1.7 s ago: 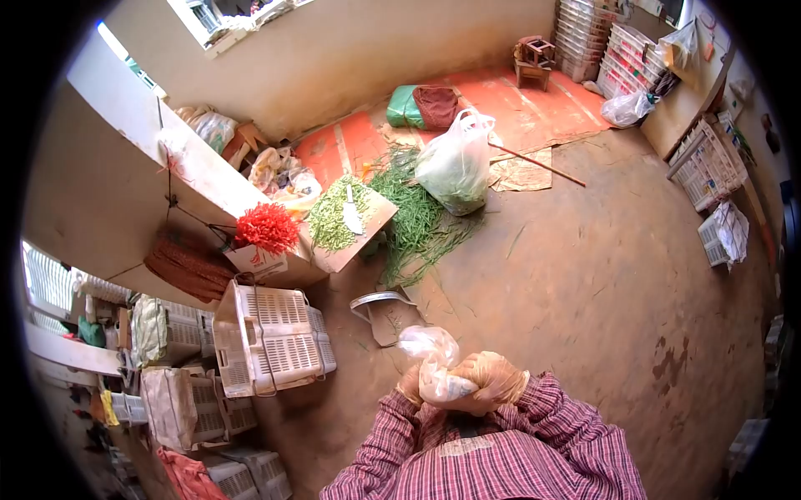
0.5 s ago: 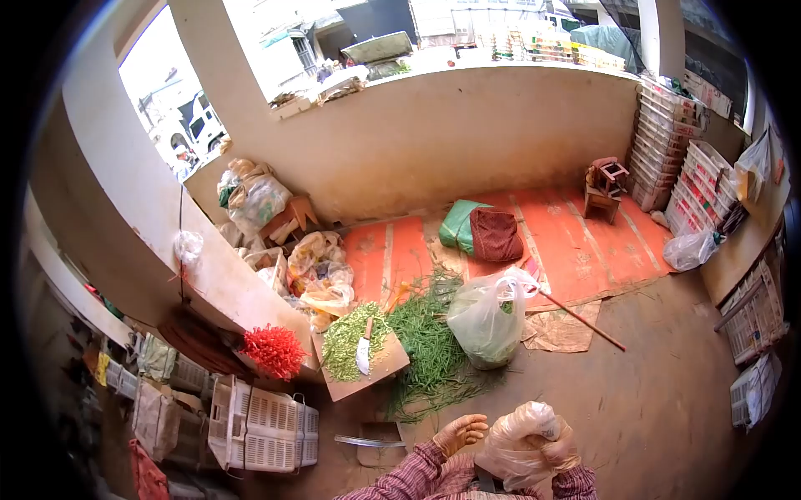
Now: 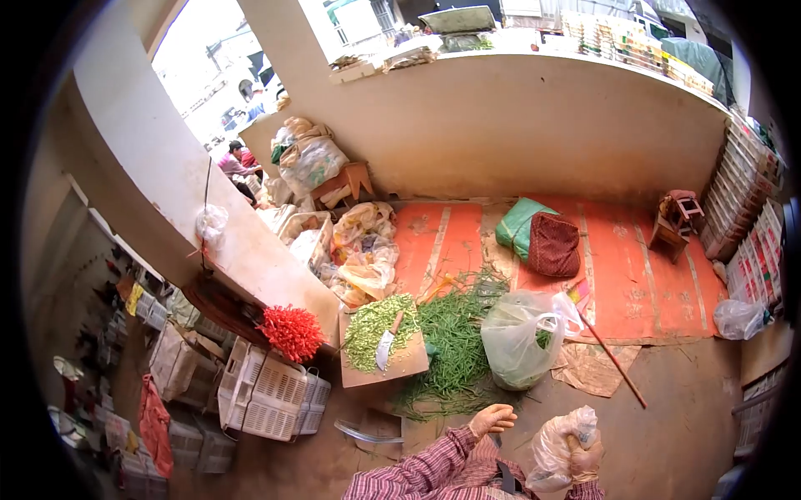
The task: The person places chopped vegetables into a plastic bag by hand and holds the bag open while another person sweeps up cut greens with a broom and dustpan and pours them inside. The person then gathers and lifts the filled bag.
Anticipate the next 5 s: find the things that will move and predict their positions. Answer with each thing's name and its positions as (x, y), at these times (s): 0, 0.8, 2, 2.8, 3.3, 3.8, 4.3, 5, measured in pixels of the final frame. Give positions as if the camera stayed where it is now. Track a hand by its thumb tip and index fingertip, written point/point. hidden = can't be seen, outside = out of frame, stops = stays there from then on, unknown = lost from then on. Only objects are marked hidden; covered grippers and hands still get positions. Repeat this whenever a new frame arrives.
small wrapped plastic bundle: (559, 449) (591, 335) (594, 315) (595, 313) (617, 300) (626, 306) (602, 284) (523, 343)
left hand: (509, 409)/(511, 409) (559, 318)/(546, 329) (556, 331)/(558, 334) (560, 330)/(561, 335) (557, 332)/(546, 337) (547, 308)/(549, 323) (543, 327)/(544, 328) (527, 336)/(522, 336)
right hand: (570, 436)/(578, 429) (600, 317)/(598, 308) (598, 298)/(593, 288) (599, 301)/(592, 287) (626, 278)/(623, 272) (634, 288)/(635, 283) (614, 267)/(615, 258) (535, 335)/(528, 324)

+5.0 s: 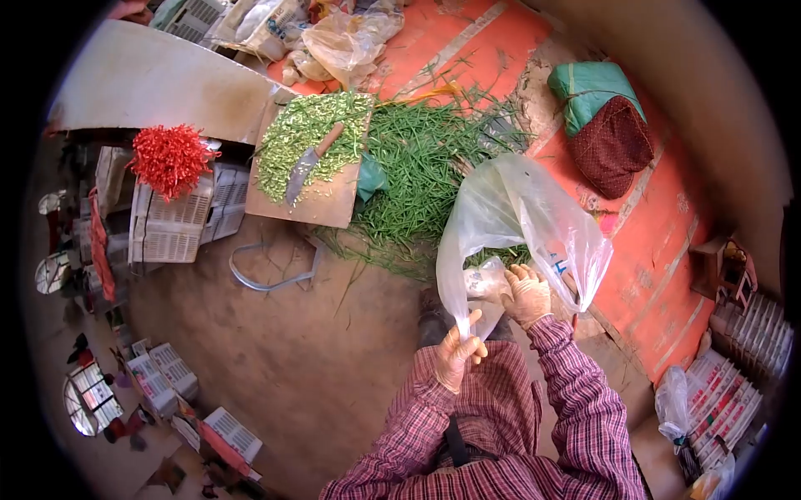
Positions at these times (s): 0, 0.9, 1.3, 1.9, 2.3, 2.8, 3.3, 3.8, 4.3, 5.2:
small wrapped plastic bundle: (487, 282) (451, 292) (436, 259) (412, 208) (406, 204) (410, 208) (410, 213) (414, 208) stops
large translucent plastic bag of greens: (516, 235) (486, 263) (423, 248) (409, 133) (393, 134) (382, 142) (367, 142) (365, 177) (323, 104) (439, 136)
knife with wooden handle: (309, 162) (309, 162) (309, 162) (309, 162) (309, 162) (309, 162) (309, 162) (312, 168) (299, 164) (497, 109)
left hand: (477, 339)/(477, 315) (408, 344)/(415, 324) (359, 328)/(382, 304) (354, 239)/(363, 226) (337, 241)/(340, 237) (330, 250)/(337, 248) (345, 232)/(349, 233) (335, 258)/(341, 255) (306, 163)/(287, 147) (339, 224)/(329, 226)
right hand: (505, 297)/(509, 270) (604, 167)/(595, 168) (553, 98)/(548, 104) (432, 21)/(433, 29) (411, 22)/(412, 28) (391, 47)/(392, 52) (359, 62)/(368, 50) (319, 144)/(316, 143) (303, 145)/(299, 139) (519, 97)/(513, 105)

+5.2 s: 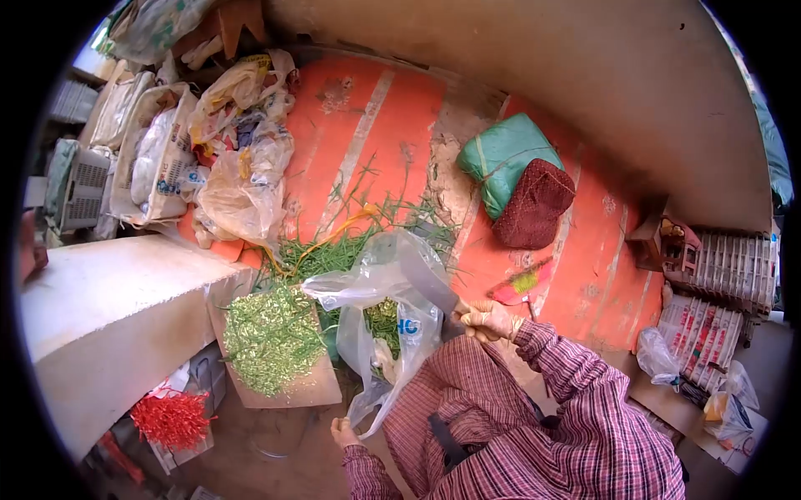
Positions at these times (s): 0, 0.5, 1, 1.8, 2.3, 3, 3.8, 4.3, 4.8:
large translucent plastic bag of greens: (388, 312) (405, 287) (409, 271) (368, 312) (342, 352) (348, 333) (303, 360) (301, 374) (302, 379)
knife with wooden handle: (438, 292) (470, 238) (523, 168) (503, 156) stops
left hand: (345, 418)/(335, 416) (382, 369)/(372, 366) (403, 355)/(397, 352) (372, 388)/(364, 387) (360, 428)/(366, 423) (331, 408)/(334, 402) (292, 428)/(297, 419) (272, 407)/(277, 405) (285, 417)/(289, 413)
right hand: (465, 318)/(459, 319) (495, 251)/(491, 254) (523, 179)/(526, 184) (401, 287)/(397, 254) (319, 302)/(323, 299) (301, 253)/(304, 257) (260, 291)/(264, 294) (240, 329)/(237, 320) (242, 321)/(247, 318)

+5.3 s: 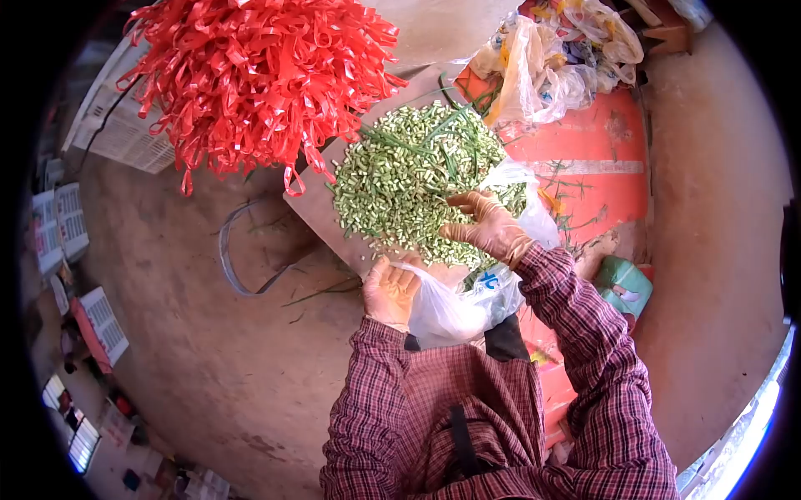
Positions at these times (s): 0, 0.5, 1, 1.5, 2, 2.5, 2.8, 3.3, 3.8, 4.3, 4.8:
large translucent plastic bag of greens: (482, 275) (494, 257) (463, 283) (478, 269) (478, 283) (469, 279) (469, 270) (510, 234) (506, 195) (510, 187) (522, 207)
small wooden chopping table: (403, 181) (403, 181) (403, 181) (403, 181) (403, 181) (403, 181) (414, 185) (414, 189) (414, 184) (420, 183) (426, 206)
left hand: (380, 258)/(400, 254) (394, 250)/(408, 248) (414, 274)/(424, 274) (496, 297)/(484, 290) (496, 343)/(496, 336) (457, 337)/(456, 321) (341, 187)/(317, 170) (351, 140)/(342, 146) (350, 132)/(339, 135) (358, 133)/(350, 134) (371, 185)/(364, 181)
right hand: (445, 233)/(452, 201) (430, 289)/(433, 258) (440, 279)/(440, 273) (445, 279)/(449, 278) (444, 278)/(447, 272) (447, 278)/(450, 272) (449, 279)/(453, 277) (451, 275)/(452, 271) (432, 237)/(434, 232) (446, 218)/(446, 216) (476, 250)/(475, 247)

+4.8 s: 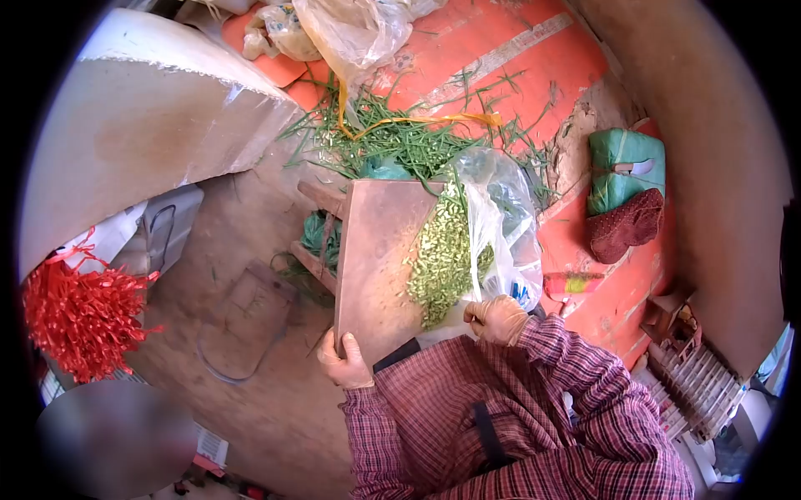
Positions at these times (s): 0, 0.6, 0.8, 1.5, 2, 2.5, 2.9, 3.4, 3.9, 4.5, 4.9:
large translucent plastic bag of greens: (494, 237) (504, 233) (515, 236) (537, 251) (519, 260) (503, 292) (536, 263) (618, 249) (606, 193) (637, 163) (630, 157)
small wooden chopping table: (392, 262) (419, 261) (433, 270) (413, 318) (392, 333) (333, 388) (351, 409) (635, 152) (633, 91) (611, 69) outside
left hand: (347, 336)/(335, 330) (416, 341)/(403, 336) (431, 360)/(414, 353) (387, 411)/(373, 403) (369, 435)/(356, 425) (319, 496)/(308, 484) outside (739, 185)/(721, 158) (686, 97)/(677, 83) (676, 59)/(664, 45) outside
right hand: (474, 324)/(471, 316) (506, 309)/(504, 303) (521, 314)/(517, 308) (520, 339)/(509, 333) (485, 334)/(479, 322) (529, 288)/(520, 279) (515, 377)/(504, 361) (622, 285)/(608, 276) (619, 252)/(610, 244) (658, 211)/(651, 203) (657, 215)/(648, 207)

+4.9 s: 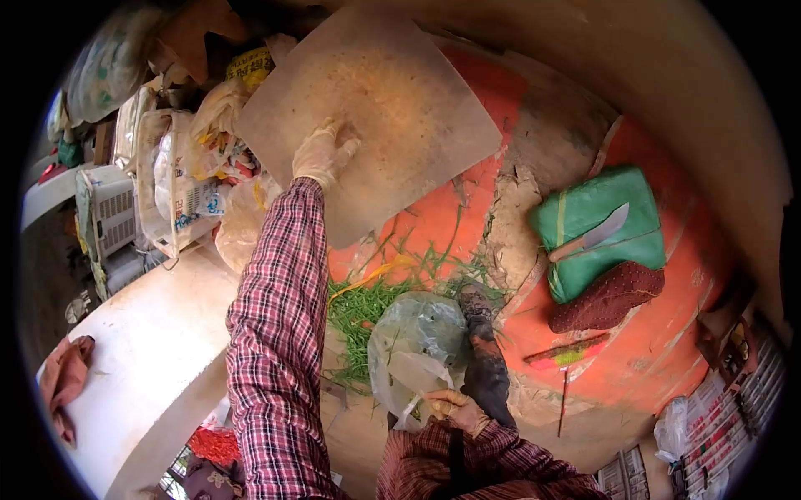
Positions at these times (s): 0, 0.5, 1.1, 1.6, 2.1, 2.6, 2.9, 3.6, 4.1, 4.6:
large translucent plastic bag of greens: (417, 354) (393, 379) (391, 396) (374, 426) (368, 427) (365, 428) (355, 445) outside outside outside
small wooden chopping table: (365, 119) (303, 76) stops
left hand: (350, 141)/(332, 115) (323, 260)/(312, 244) (405, 435)/(398, 430) (410, 437)/(408, 431) (402, 435)/(409, 431) (387, 419)/(401, 410) (383, 451)/(384, 446) outside outside outside
right hand: (436, 404)/(428, 397) (429, 414)/(423, 409) (443, 433)/(442, 426) (392, 469)/(391, 461) (380, 481)/(381, 473) (386, 497)/(383, 493) (375, 495)/(373, 488) outside outside outside

